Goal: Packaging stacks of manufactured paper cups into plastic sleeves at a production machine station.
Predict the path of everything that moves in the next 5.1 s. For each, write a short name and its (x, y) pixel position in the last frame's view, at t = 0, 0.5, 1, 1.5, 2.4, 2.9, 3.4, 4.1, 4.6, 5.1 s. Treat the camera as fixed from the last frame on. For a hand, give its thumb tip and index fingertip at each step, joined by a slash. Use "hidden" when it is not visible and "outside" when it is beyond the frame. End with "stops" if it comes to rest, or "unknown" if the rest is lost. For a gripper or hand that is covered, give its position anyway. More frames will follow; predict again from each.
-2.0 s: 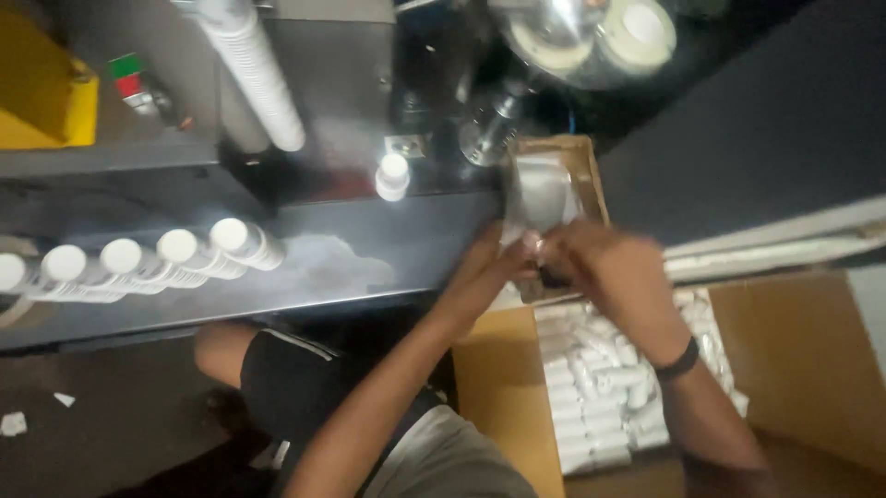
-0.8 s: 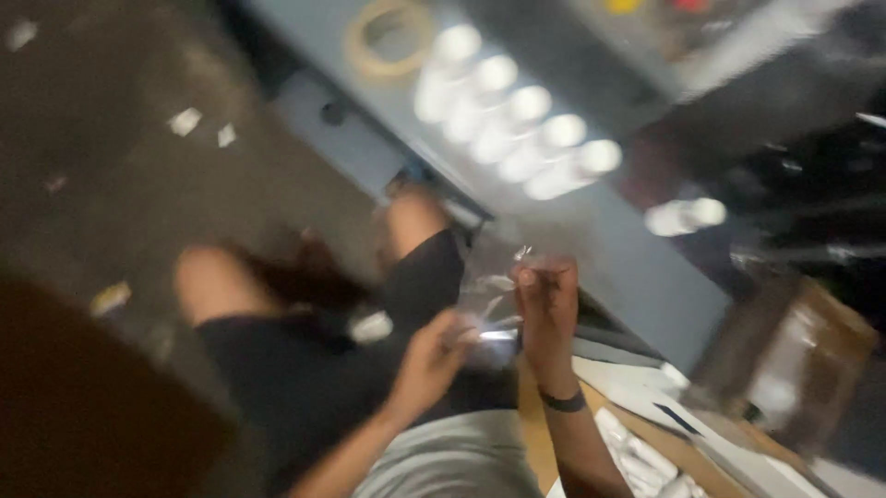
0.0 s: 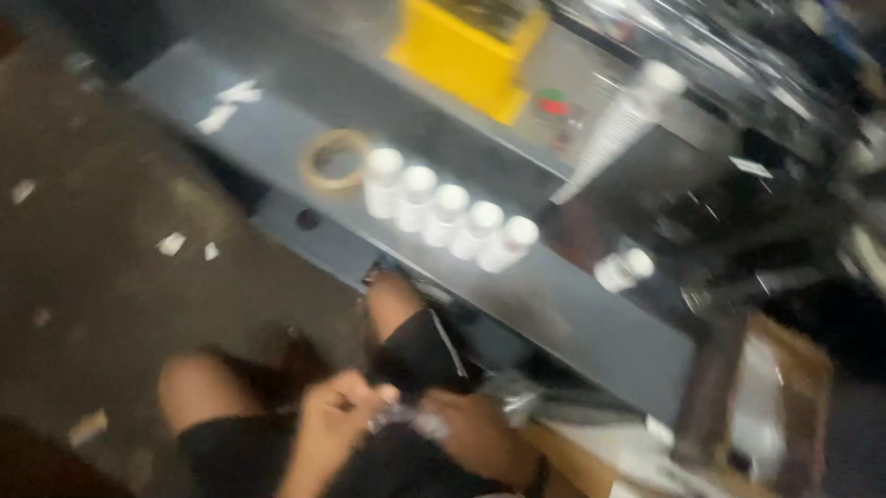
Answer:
short stack of white paper cups: (508, 245) (508, 245) (508, 245) (483, 326) hidden hidden hidden hidden hidden hidden
short stack of white paper cups: (476, 231) (476, 231) (476, 231) (476, 231) (476, 231) (476, 231) (476, 231) (476, 231) (469, 367) (438, 423)
bunch of clear plastic sleeves: (413, 418) (484, 429) (633, 335) (567, 370) hidden hidden (446, 383) (573, 260) (514, 365) (497, 391)
clear plastic sleeve: hidden (438, 377) (507, 316) (471, 380) hidden hidden hidden hidden hidden hidden
clear plastic sleeve: hidden hidden hidden hidden hidden hidden (385, 395) (458, 258) (431, 397) (438, 413)
left hand: (381, 397)/(364, 415) (427, 389)/(416, 383) (492, 334)/(490, 310) (450, 354)/(461, 332) unknown
right hand: (420, 424)/(432, 416) (445, 427)/(445, 424) (526, 321)/(523, 308) (465, 391)/(468, 372) unknown

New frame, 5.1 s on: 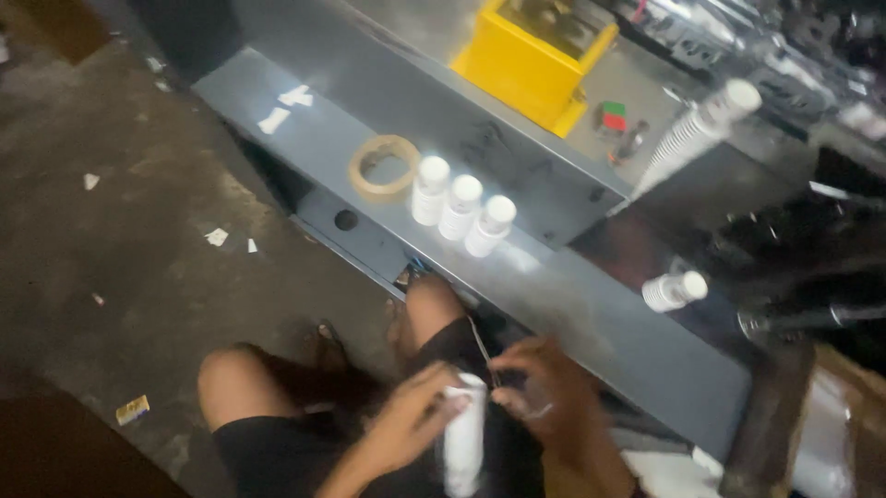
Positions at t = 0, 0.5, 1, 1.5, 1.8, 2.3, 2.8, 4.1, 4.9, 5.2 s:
short stack of white paper cups: (490, 225) (490, 225) (490, 225) (490, 225) (490, 225) (490, 225) (479, 242) (469, 375) hidden hidden
bunch of clear plastic sleeves: (529, 404) (507, 412) (507, 407) (476, 423) (519, 295) (513, 215) (477, 165) (521, 391) (489, 413) (468, 436)
clear plastic sleeve: hidden hidden (433, 404) (453, 362) (469, 284) (484, 291) (487, 252) (470, 361) hidden hidden
left hand: (449, 395)/(454, 381) (496, 431)/(498, 425) (412, 424)/(401, 420) (444, 389)/(449, 401) (462, 316)/(475, 297) (435, 323)/(447, 294) (456, 271)/(468, 246) (461, 384)/(474, 358) (481, 440)/(483, 427) (396, 412)/(402, 422)
right hand: (499, 390)/(502, 369) (485, 444)/(505, 386) (461, 416)/(466, 410) (473, 414)/(472, 408) (497, 274)/(494, 259) (497, 302)/(499, 291) (520, 255)/(504, 232) (472, 380)/(472, 356) (477, 453)/(490, 387) (454, 435)/(467, 419)

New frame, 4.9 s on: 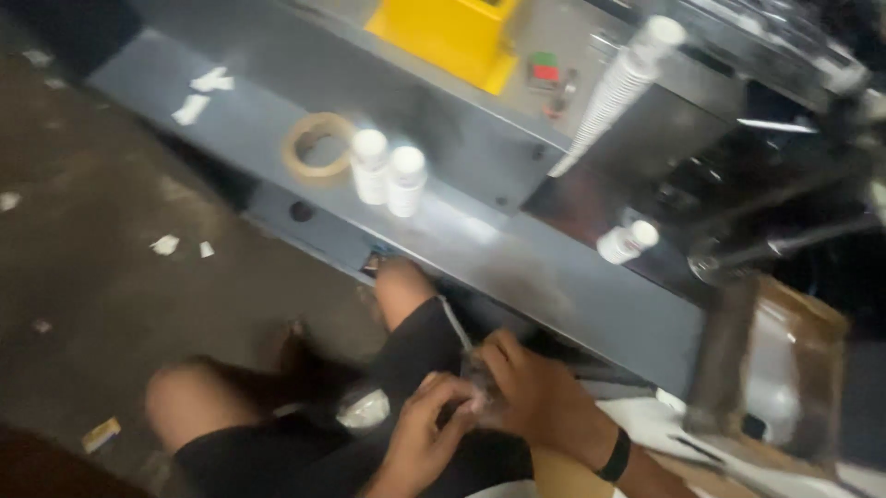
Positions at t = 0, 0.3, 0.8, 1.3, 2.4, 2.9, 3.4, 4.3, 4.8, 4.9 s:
short stack of white paper cups: (406, 181) (406, 181) (406, 181) (406, 181) (441, 367) hidden hidden hidden hidden hidden
short stack of white paper cups: (370, 166) (370, 166) (370, 166) (370, 166) (370, 166) (370, 166) (407, 177) (415, 211) stops
stack of white paper cups: hidden hidden hidden hidden outside outside (848, 194) (483, 218) (537, 190) (558, 203)
bunch of clear plastic sleeves: (478, 387) (459, 411) (496, 409) hidden hidden hidden hidden hidden hidden hidden
clear plastic sleeve: hidden (413, 389) (412, 365) (429, 344) (452, 351) hidden hidden hidden hidden hidden
left hand: (471, 414)/(472, 401) (385, 392)/(391, 401) (410, 401)/(405, 408) (413, 343)/(410, 335) (431, 364)/(434, 325) unknown
right hand: (467, 427)/(478, 361) (444, 411)/(458, 395) (448, 427)/(428, 418) (440, 348)/(431, 338) (469, 372)/(462, 346) outside unknown

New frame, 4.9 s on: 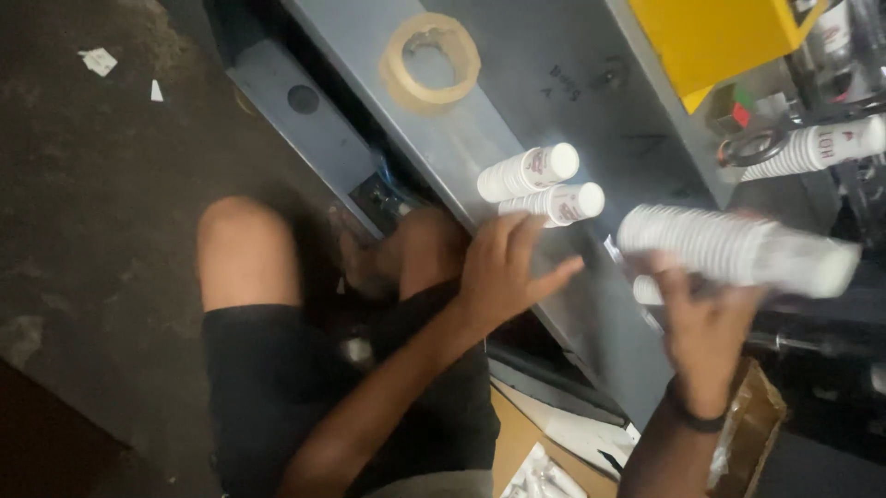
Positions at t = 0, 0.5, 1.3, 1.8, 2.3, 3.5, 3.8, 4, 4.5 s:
small stack of a few paper cups: (647, 290) (667, 294) (643, 245) hidden hidden hidden hidden hidden hidden
tall stack of white paper cups: (813, 148) (813, 148) (813, 148) (850, 145) (706, 291) (747, 322) (679, 266) (688, 278) (688, 278)
stack of white paper cups: (734, 249) (579, 245) (563, 241) (577, 228) stops
left hand: (570, 265)/(547, 215) (563, 266)/(553, 230) (566, 270)/(556, 230) (594, 290)/(582, 265) (585, 297)/(573, 265) (597, 318)/(589, 294) (591, 330)/(586, 299) (594, 406)/(595, 355) (482, 368)/(474, 364)
right hand: (636, 261)/(681, 229) (677, 292)/(716, 290) (619, 257)/(651, 225) (844, 137)/outside (661, 306)/(693, 267) (684, 319)/(736, 292) (668, 287)/(714, 274) (618, 363)/(678, 341) (509, 386)/(519, 357)

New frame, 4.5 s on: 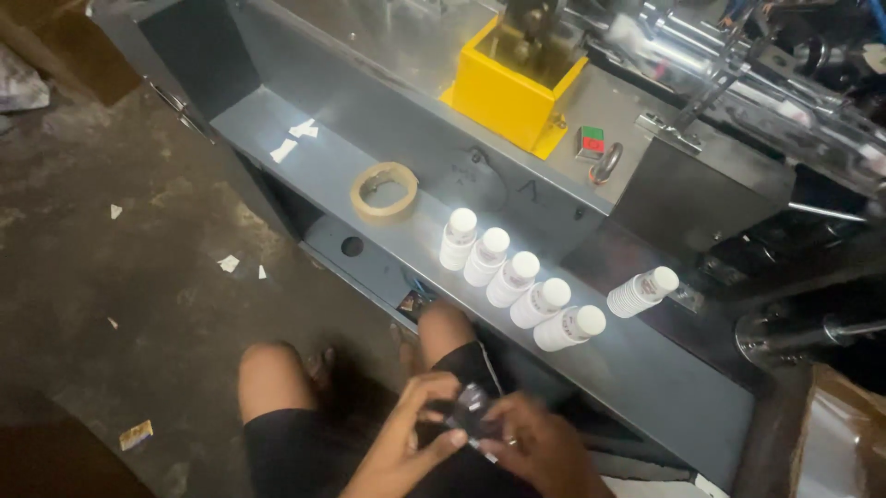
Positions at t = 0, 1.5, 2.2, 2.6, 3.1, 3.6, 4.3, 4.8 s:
short stack of white paper cups: (569, 328) (569, 328) (578, 335) (577, 339) (571, 360) (515, 435) outside hidden
clear plastic sleeve: (471, 412) (566, 353) (589, 337) (585, 339) (572, 364) (521, 424) outside hidden
left hand: (442, 411)/(443, 414) (524, 377)/(529, 364) (551, 364)/(563, 345) (558, 362)/(572, 347) (523, 389)/(536, 367) (502, 431)/(515, 413) outside/(567, 493) outside/(644, 473)
right hand: (495, 437)/(503, 411) (581, 365)/(583, 353) (603, 353)/(614, 346) (604, 345)/(621, 343) (579, 394)/(583, 377) (529, 429)/(532, 425) (842, 483)/(834, 475) (835, 487)/(845, 469)

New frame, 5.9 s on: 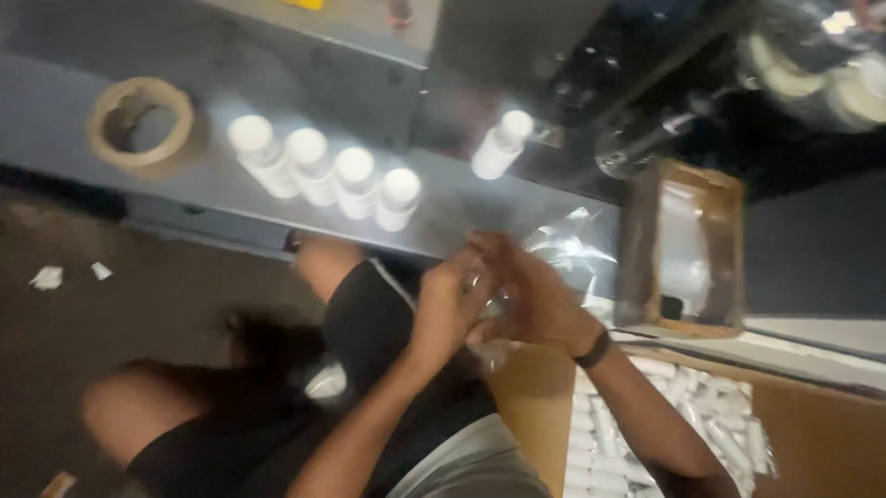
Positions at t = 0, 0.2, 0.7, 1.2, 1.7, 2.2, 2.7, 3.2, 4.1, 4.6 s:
short stack of white paper cups: (397, 199) (397, 199) (397, 199) (397, 199) (397, 199) (409, 283) (354, 391) hidden hidden hidden
bunch of clear plastic sleeves: (540, 270) (442, 311) (422, 334) (450, 310) (438, 317) (423, 327) (403, 339) (411, 337) (465, 330) (406, 227)
clear plastic sleeve: hidden hidden (319, 350) (352, 292) (406, 275) (387, 372) (354, 386) hidden hidden hidden
clear plastic sleeve: hidden hidden hidden hidden hidden hidden hidden hidden (355, 296) (386, 298)
left hand: (492, 276)/(492, 263) (436, 305)/(437, 304) (235, 339)/(240, 355) (351, 334)/(337, 342) (379, 292)/(373, 266) (370, 316)/(361, 295) (368, 349)/(367, 328) (399, 364)/(387, 316) (351, 340)/(337, 343) (365, 303)/(356, 292)
right hand: (482, 322)/(491, 238) (435, 356)/(439, 268) (416, 339)/(401, 327) (409, 326)/(417, 323) (425, 270)/(403, 250) (383, 360)/(380, 349) (372, 347)/(360, 318) (423, 357)/(422, 311) (424, 364)/(417, 355) (402, 271)/(382, 258)

